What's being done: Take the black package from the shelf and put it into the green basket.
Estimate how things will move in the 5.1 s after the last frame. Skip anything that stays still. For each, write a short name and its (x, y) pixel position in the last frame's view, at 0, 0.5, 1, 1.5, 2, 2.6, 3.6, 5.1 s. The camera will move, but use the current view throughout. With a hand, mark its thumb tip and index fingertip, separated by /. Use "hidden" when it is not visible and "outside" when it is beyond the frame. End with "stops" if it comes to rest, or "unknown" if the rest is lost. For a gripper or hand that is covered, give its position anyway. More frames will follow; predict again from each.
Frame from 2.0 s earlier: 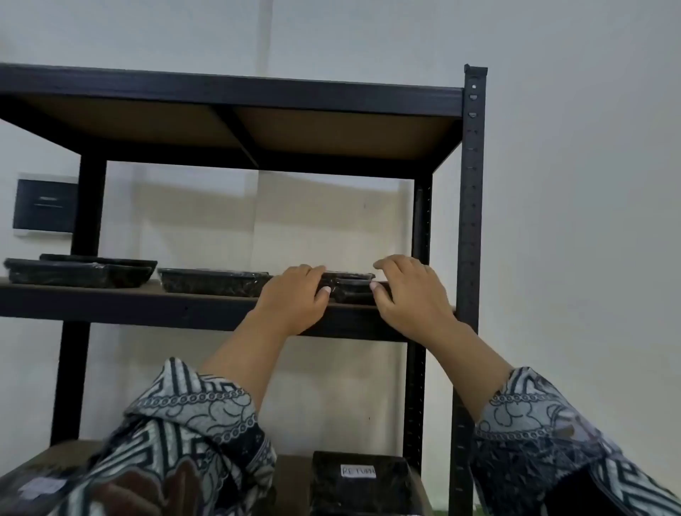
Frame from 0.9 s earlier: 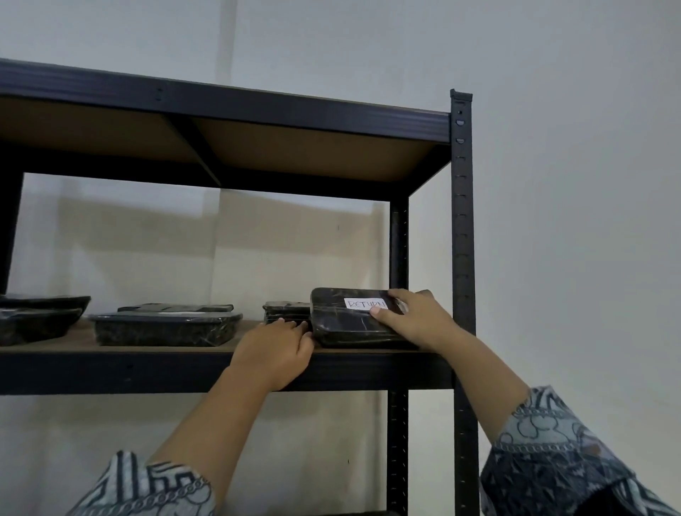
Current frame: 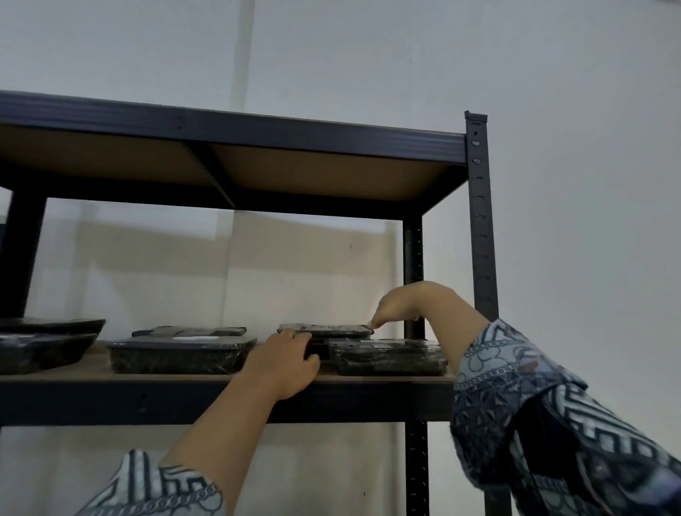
black wrapped tray package: (325, 335) (312, 330) (312, 321) (318, 315) (318, 296) (339, 272) outside outside
left hand: (319, 350)/(312, 328) (316, 350)/(308, 322) (320, 350)/(296, 314) (309, 351)/(285, 317) (316, 351)/(293, 306) (319, 343)/(311, 321) outside/(328, 473) outside
right hand: (365, 325)/(378, 314) (337, 318)/(356, 323) (344, 328)/(363, 326) (346, 330)/(361, 322) (348, 304)/(360, 293) (377, 276)/(394, 255) (523, 462)/(534, 405) outside

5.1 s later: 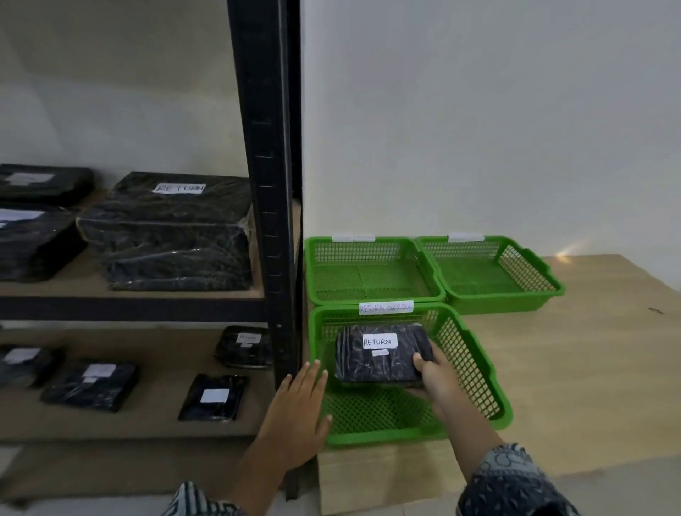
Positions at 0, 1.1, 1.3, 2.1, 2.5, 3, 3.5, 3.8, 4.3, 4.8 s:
black wrapped tray package: (383, 354) (359, 353) (357, 351) (343, 360) stops
left hand: (331, 412)/(324, 370) (344, 426)/(332, 361) (341, 423)/(332, 357) (69, 330)/(57, 202) outside unknown
right hand: (414, 358)/(420, 339) (364, 374)/(397, 348) (365, 353)/(397, 328) (106, 223)/(150, 131) outside unknown

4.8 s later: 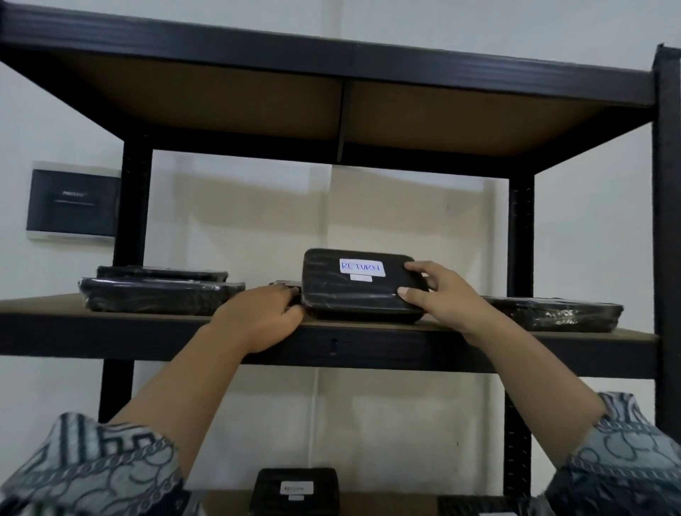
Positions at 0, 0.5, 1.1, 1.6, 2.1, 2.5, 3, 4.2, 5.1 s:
black wrapped tray package: (362, 285) (387, 276) (486, 411) outside outside outside outside outside hidden
left hand: (306, 297)/(306, 297) (299, 297)/(296, 281) (367, 458)/(347, 390) outside outside outside outside outside outside
right hand: (396, 289)/(401, 264) (423, 299)/(449, 251) (539, 448)/(552, 396) outside outside outside outside outside outside

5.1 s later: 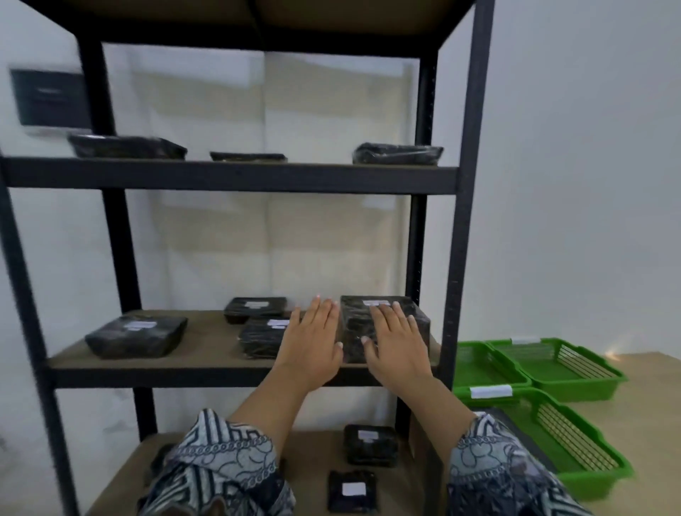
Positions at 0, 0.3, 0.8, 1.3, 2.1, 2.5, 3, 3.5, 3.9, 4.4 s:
flat black wrapped package: (248, 157) (248, 157) (248, 157) (248, 157) (242, 156) (239, 142) (235, 145) (202, 139) stops
left hand: (343, 335)/(336, 294) (271, 282)/(265, 240) (218, 186)/(208, 149) (221, 148)/(217, 126) (225, 152)/(223, 138) (225, 153)/(221, 141) (225, 152)/(222, 142) (221, 143)/(218, 123) (166, 121)/(159, 90) (59, 123)/(55, 100)
right hand: (364, 331)/(373, 300) (304, 275)/(315, 244) (254, 193)/(257, 162) (234, 140)/(243, 123) (255, 150)/(265, 152) (250, 154)/(280, 138) (252, 150)/(279, 151) (237, 140)/(250, 127) (189, 124)/(199, 105) (131, 122)/(150, 133)

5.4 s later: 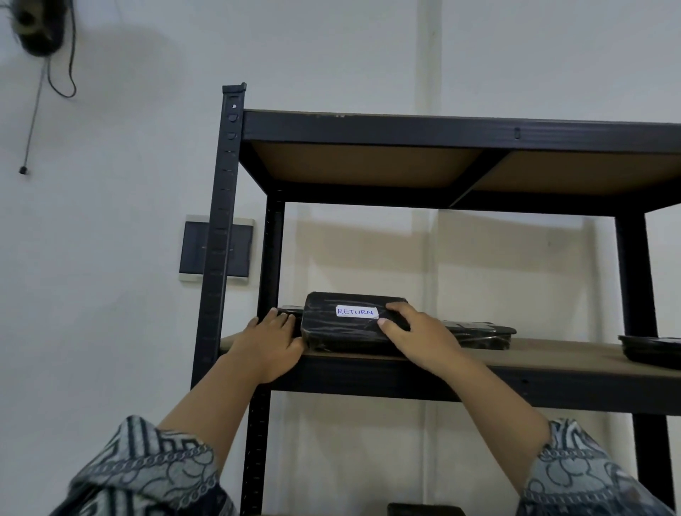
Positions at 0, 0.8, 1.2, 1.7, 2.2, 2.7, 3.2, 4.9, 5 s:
black wrapped tray package: (291, 312) (291, 312) (322, 304) (317, 290) (330, 253) (381, 280) (500, 458) outside outside
left hand: (300, 330)/(296, 311) (290, 330)/(283, 309) (287, 330)/(281, 310) (287, 329)/(283, 305) (283, 325)/(274, 289) (301, 396)/(287, 350) outside/(391, 481) outside outside
right hand: (379, 316)/(384, 300) (337, 296)/(357, 294) (335, 308)/(360, 302) (335, 293)/(349, 283) (353, 257)/(358, 240) (422, 297)/(432, 271) (554, 486)/(554, 457) outside outside

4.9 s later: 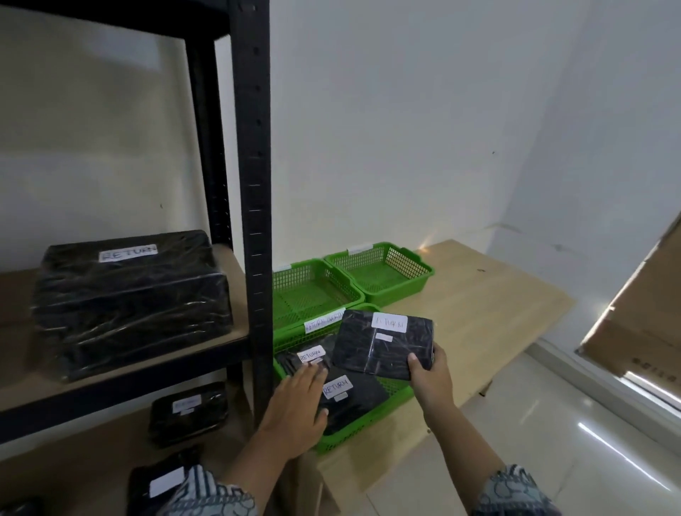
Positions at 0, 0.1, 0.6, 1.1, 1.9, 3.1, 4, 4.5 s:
large black wrapped box: (133, 301) (133, 301) (133, 301) (133, 301) (133, 301) (133, 301) (128, 284) (131, 293)
left hand: (328, 402)/(324, 360) (328, 400)/(322, 360) (317, 403)/(301, 364) (317, 402)/(298, 363) (323, 393)/(310, 351) (70, 393)/(37, 369) (62, 408)/(47, 390) (17, 412)/(21, 343)
right hand: (410, 355)/(421, 342) (405, 353)/(423, 344) (394, 351)/(422, 353) (368, 359)/(368, 366) (340, 354)/(358, 322) (149, 269)/(174, 267) (145, 280)/(194, 240) (141, 265)/(166, 245)

